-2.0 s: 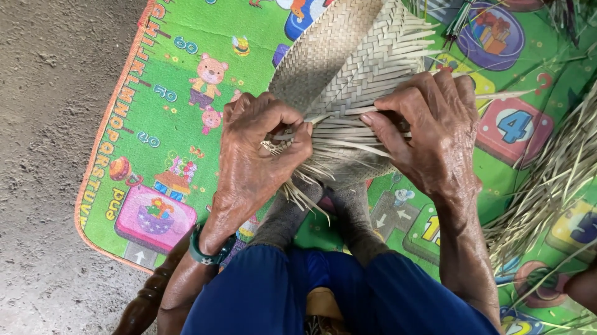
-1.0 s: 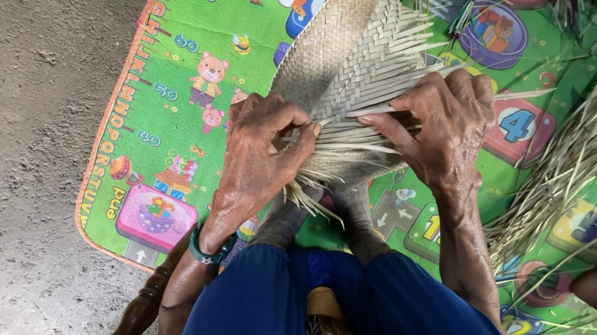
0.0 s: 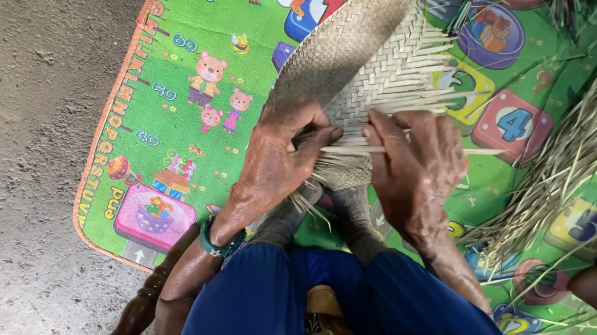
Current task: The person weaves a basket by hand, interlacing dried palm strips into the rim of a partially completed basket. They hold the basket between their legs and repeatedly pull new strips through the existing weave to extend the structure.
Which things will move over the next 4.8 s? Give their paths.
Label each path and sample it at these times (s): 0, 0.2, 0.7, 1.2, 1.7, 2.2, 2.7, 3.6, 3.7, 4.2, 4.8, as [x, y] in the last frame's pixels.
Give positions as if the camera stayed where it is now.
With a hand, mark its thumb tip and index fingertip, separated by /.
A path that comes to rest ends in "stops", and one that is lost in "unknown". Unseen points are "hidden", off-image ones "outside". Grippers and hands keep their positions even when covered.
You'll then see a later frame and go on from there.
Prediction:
woven palm basket: [359, 84] [363, 82] [354, 86] [354, 87] [343, 91] [348, 89] [354, 89] [347, 90] stops
thin wooden weaving stick: [410, 150] [393, 153] [399, 158] [398, 162] [468, 122] [513, 95] [467, 157] [446, 150] [442, 144] [454, 128] [461, 98]
left hand: [340, 125]/[320, 140] [339, 131]/[324, 141] [346, 132]/[328, 81] [347, 139]/[323, 113] [332, 139]/[327, 138] [329, 128]/[334, 124] [345, 127]/[330, 94] [341, 126]/[329, 98] [342, 123]/[330, 96] [318, 112]/[335, 92] [324, 112]/[339, 94]
right hand: [366, 123]/[374, 113] [361, 129]/[360, 121] [367, 132]/[368, 121] [371, 137]/[369, 132] [449, 104]/[450, 109] [481, 71]/[494, 72] [450, 149]/[443, 153] [409, 132]/[410, 133] [407, 129]/[407, 131] [411, 112]/[403, 111] [400, 104]/[392, 106]

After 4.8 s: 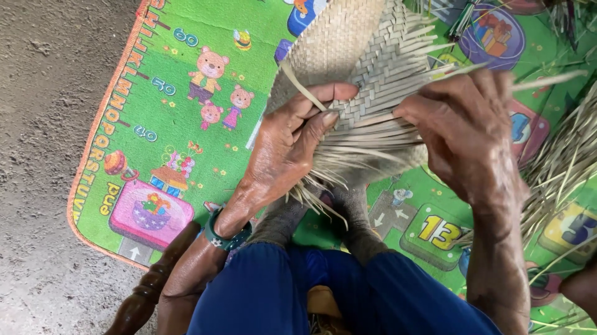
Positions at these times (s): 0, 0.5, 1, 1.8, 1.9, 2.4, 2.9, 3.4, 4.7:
thin wooden weaving stick: [471, 100] [442, 108] [443, 113] [446, 110] [447, 110] [452, 111] [450, 111] [450, 113] [444, 114]
left hand: [333, 111]/[349, 93] [323, 117]/[329, 124] [325, 118]/[324, 121] [330, 124]/[316, 128] [330, 122]/[315, 129] [323, 125]/[316, 128] [324, 122]/[314, 136] [326, 119]/[312, 131] [337, 123]/[317, 109]
right hand: [409, 105]/[401, 106] [399, 107]/[391, 110] [386, 118]/[393, 113] [382, 117]/[403, 111] [381, 117]/[403, 113] [383, 116]/[408, 111] [380, 116]/[406, 112] [380, 119]/[410, 112] [384, 123]/[399, 114]

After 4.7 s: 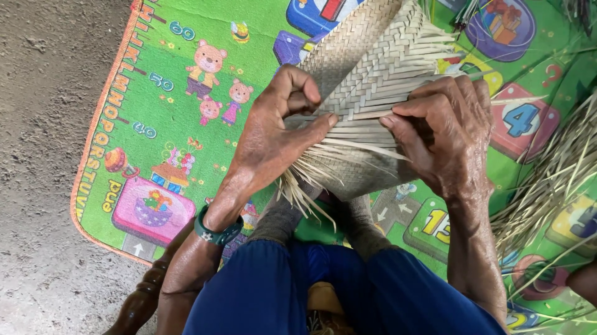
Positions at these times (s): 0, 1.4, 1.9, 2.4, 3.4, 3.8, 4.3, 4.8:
woven palm basket: [359, 96] [368, 93] [369, 93] [363, 94] [372, 93] [376, 96] [391, 81] [402, 69]
thin wooden weaving stick: [446, 107] [449, 109] [448, 110] [442, 110] [464, 108] [434, 158] [410, 115] [416, 97]
left hand: [334, 119]/[313, 104] [325, 121]/[318, 117] [336, 115]/[327, 114] [316, 114]/[304, 123] [353, 102]/[338, 112] [356, 111]/[348, 65] [362, 74]/[368, 82] [377, 85]/[367, 83]
right hand: [383, 117]/[400, 108] [397, 106]/[412, 106] [394, 108]/[405, 106] [385, 110]/[395, 106] [429, 101]/[463, 103] [410, 132]/[406, 123] [392, 99]/[404, 81] [404, 85]/[398, 90]

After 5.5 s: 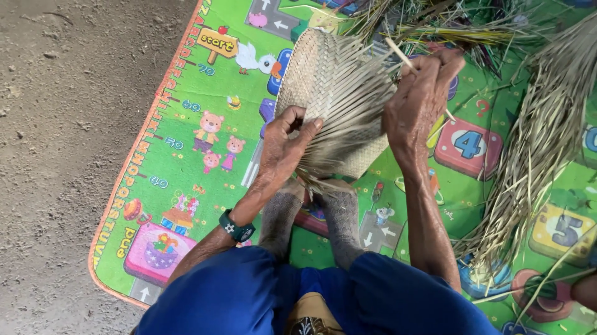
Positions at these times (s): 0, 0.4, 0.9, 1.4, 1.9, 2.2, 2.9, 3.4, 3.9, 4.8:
woven palm basket: [334, 104] [323, 97] [307, 110] [323, 103] [339, 107] [326, 103] [294, 100] [296, 103] [301, 109] [294, 102]
thin wooden weaving stick: [420, 79] [404, 37] [346, 66] [381, 46] [438, 52] [425, 80] [362, 145] [376, 65] [372, 90] [379, 70]
left hand: [320, 120]/[302, 131] [298, 74]/[293, 78] [311, 69]/[323, 61] [279, 98]/[283, 102] [271, 65]/[272, 78] [268, 41]/[255, 62] [265, 154]/[264, 127] [311, 177]/[318, 161] [302, 183]/[299, 165] [252, 94]/[268, 90]
right hand: [421, 71]/[413, 72] [397, 39]/[401, 32] [327, 72]/[338, 64] [364, 56]/[375, 59] [430, 47]/[437, 60] [419, 74]/[422, 95] [349, 139]/[355, 108] [345, 82]/[358, 56] [369, 91]/[369, 99] [359, 78]/[353, 45]

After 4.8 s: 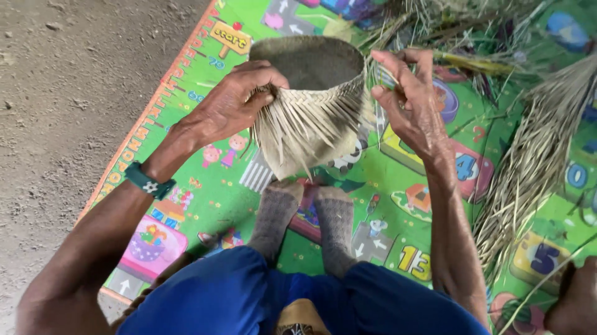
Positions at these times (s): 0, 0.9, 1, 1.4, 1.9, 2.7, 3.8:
woven palm basket: [310, 104] [305, 111] [311, 126] [296, 154] [283, 150] [270, 107] [260, 151]
thin wooden weaving stick: [396, 82] [371, 30] [350, 48] [346, 83] [333, 86] [377, 37] [298, 72]
left hand: [269, 92]/[287, 90] [248, 96]/[268, 95] [265, 104]/[284, 104] [283, 110]/[290, 110] [290, 107]/[286, 112] [238, 82]/[174, 89] [272, 102]/[269, 114]
right hand: [376, 87]/[374, 55] [347, 64]/[337, 60] [332, 79]/[323, 76] [335, 112]/[338, 113] [324, 114]/[319, 112] [361, 60]/[353, 45] [285, 109]/[282, 91]

